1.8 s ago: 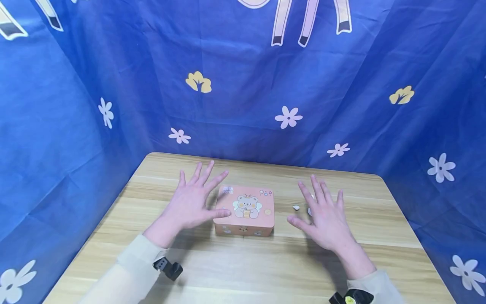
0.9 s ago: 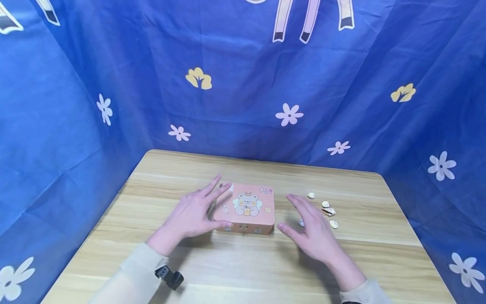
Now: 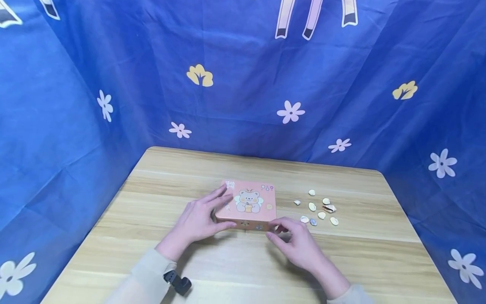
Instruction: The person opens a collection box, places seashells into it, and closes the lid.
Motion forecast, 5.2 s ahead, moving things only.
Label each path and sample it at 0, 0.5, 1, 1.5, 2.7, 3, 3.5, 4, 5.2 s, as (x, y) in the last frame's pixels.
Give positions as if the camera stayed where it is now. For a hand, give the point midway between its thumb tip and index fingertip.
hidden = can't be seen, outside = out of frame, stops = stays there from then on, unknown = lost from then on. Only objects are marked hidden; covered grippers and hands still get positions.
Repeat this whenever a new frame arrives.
right hand: (255, 232) (244, 234) (236, 234) (235, 235) (233, 231) (230, 231) (228, 231) (228, 231) (228, 223)

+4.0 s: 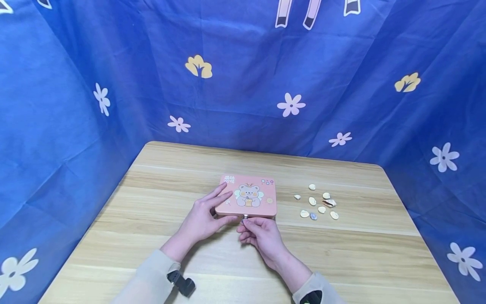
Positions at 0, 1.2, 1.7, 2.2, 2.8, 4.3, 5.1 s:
left hand: (221, 206) (221, 197) (222, 192) (222, 186) (220, 178) (215, 166) (214, 163)
right hand: (228, 225) (228, 217) (228, 213) (229, 206) (232, 200) (264, 187) (263, 178)

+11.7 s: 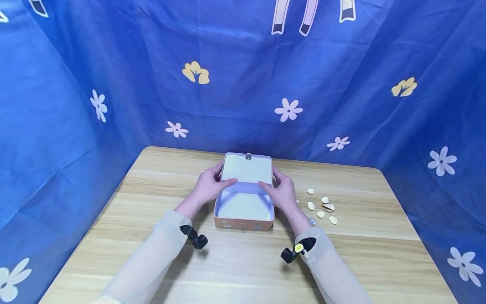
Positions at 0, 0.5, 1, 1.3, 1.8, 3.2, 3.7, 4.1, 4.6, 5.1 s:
white seashell: (305, 218) (305, 218) (305, 218) (305, 218) (305, 218) (305, 218) (305, 218) (304, 218) (304, 214) (302, 207)
left hand: (217, 169) (217, 168) (217, 183) (215, 193) (213, 200) stops
right hand: (253, 174) (256, 175) (262, 183) (267, 190) (275, 196) (291, 215) (290, 218) (288, 220) (288, 215) (286, 209)

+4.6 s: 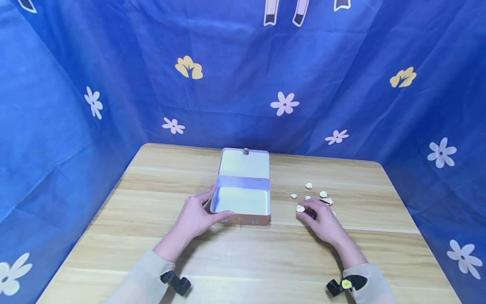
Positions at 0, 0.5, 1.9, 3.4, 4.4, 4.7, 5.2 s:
white seashell: (300, 209) (298, 202) (266, 190) (246, 190) (239, 191) stops
right hand: (286, 210) (283, 204) (251, 191) (230, 192) (223, 194) (222, 194) (231, 190)

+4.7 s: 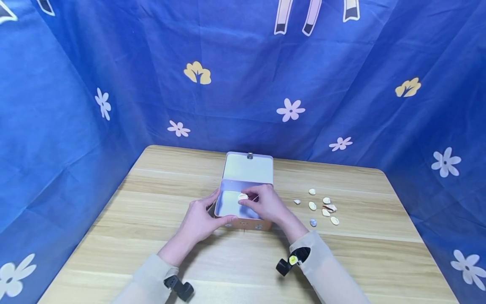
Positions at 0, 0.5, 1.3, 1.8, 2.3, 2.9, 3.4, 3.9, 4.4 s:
blue-purple seashell: (313, 223) (313, 223) (313, 223) (313, 223) (313, 223) (313, 223) (313, 222) (314, 219) (309, 212)
right hand: (227, 198) (236, 195) (278, 201) (293, 208) (299, 216) (300, 222) (298, 225) (299, 220) (296, 213)

